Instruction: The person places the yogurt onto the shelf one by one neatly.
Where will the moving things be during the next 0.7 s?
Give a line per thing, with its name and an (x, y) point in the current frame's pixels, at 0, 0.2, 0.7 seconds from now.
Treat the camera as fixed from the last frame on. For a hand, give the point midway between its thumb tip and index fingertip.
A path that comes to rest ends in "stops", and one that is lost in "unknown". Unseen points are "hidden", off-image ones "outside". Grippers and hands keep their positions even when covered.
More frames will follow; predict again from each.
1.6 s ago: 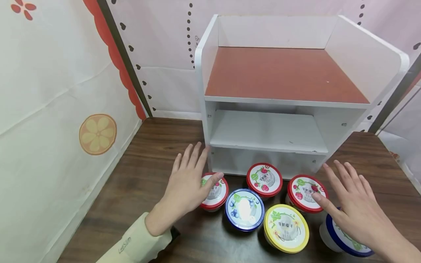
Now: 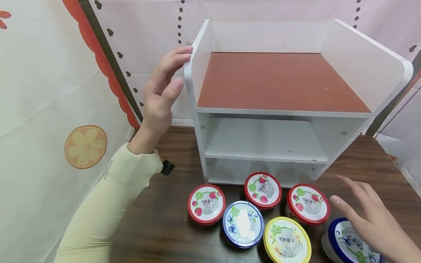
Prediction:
left hand: (176, 70) (182, 65) (188, 64)
right hand: (325, 186) (327, 187) (335, 189)

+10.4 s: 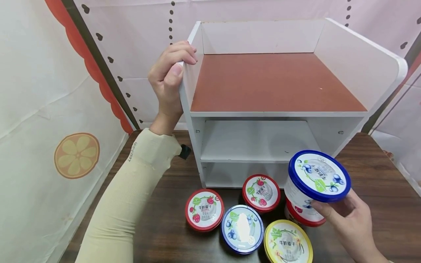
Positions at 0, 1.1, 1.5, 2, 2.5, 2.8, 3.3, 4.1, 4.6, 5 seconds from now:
blueberry yogurt cup with blue lid: (316, 183) (310, 179) (308, 174) (309, 171) (307, 166) (306, 164) (305, 155) (307, 152) (304, 146) (295, 139)
right hand: (308, 186) (303, 186) (302, 182) (305, 179) (304, 174) (303, 170) (297, 164) (299, 160) (297, 151) (288, 145)

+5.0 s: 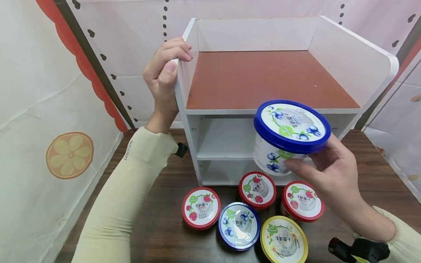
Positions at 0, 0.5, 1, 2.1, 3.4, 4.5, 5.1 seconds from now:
blueberry yogurt cup with blue lid: (290, 137) (277, 126) (269, 117) (268, 98) (255, 88) (246, 81) (241, 78)
right hand: (284, 142) (272, 132) (264, 123) (261, 105) (252, 92) (244, 87) (240, 83)

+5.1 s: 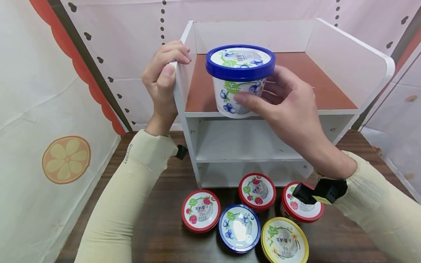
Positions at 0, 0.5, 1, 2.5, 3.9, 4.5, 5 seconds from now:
blueberry yogurt cup with blue lid: (240, 80) (235, 78) (234, 77) (231, 75) stops
right hand: (239, 85) (234, 82) (233, 81) (235, 76) (254, 82) (264, 91) (273, 102)

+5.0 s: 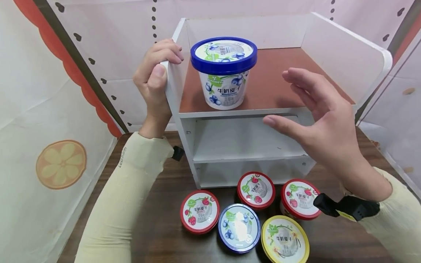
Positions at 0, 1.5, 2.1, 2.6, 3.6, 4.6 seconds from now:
right hand: (268, 99) (313, 130) (310, 138) (304, 148) (300, 155) (303, 165)

